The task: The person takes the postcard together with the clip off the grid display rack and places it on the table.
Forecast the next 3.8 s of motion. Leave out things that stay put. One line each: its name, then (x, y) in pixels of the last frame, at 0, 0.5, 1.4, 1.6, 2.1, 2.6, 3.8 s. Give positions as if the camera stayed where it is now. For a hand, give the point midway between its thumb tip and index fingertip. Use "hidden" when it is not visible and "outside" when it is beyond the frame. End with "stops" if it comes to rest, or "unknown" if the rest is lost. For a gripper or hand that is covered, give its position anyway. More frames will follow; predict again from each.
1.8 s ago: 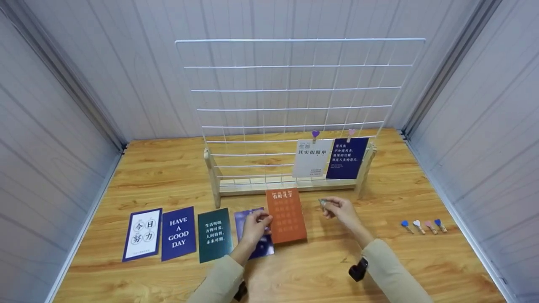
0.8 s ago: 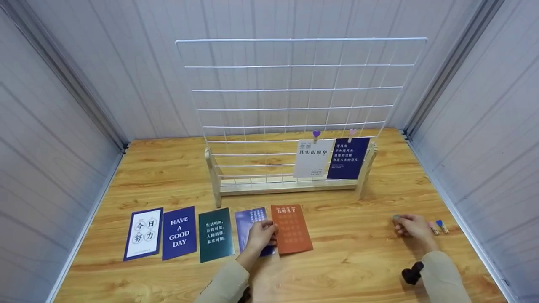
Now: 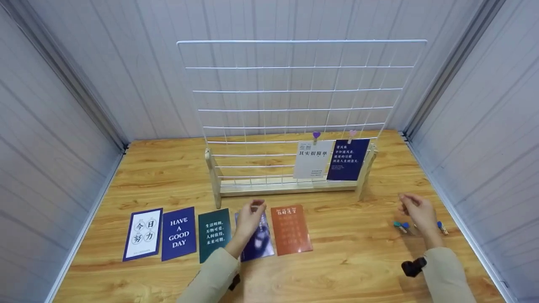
left hand: (262, 201) (279, 172) (289, 159) (291, 159) (298, 161) (298, 163) (297, 166)
right hand: (397, 194) (350, 153) (319, 138) (316, 137) (314, 132) (311, 132) (310, 131)

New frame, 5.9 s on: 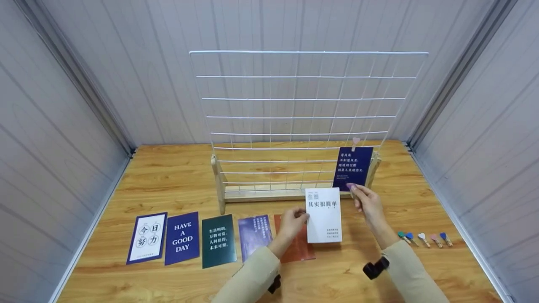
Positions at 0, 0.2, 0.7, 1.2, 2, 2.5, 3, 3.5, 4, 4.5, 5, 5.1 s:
white postcard with grey text: (323, 215) (326, 221) (330, 234) (331, 239) stops
purple heart clip: (349, 186) (360, 193) (383, 213) (394, 229) (395, 235) (397, 235) (397, 235) (397, 235) hidden hidden hidden hidden
left hand: (306, 212) (309, 218) (315, 230) (318, 232) (313, 230) (307, 215) (306, 197) (317, 185) (321, 182) (324, 180) stops
right hand: (347, 184) (357, 191) (379, 211) (392, 227) (392, 233) (407, 217) (402, 188) (378, 164) (366, 153) (356, 144) (353, 142) (352, 142)

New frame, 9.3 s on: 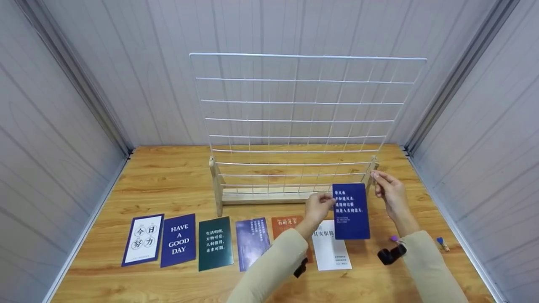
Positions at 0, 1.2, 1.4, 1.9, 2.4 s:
navy postcard with Chinese text: (351, 211) (363, 249) stops
pink heart clip: (373, 173) (387, 238) (388, 240) stops
left hand: (332, 198) (345, 234) (343, 233) (342, 232) (326, 213)
right hand: (370, 172) (385, 238) (384, 238) (386, 241) (390, 237)

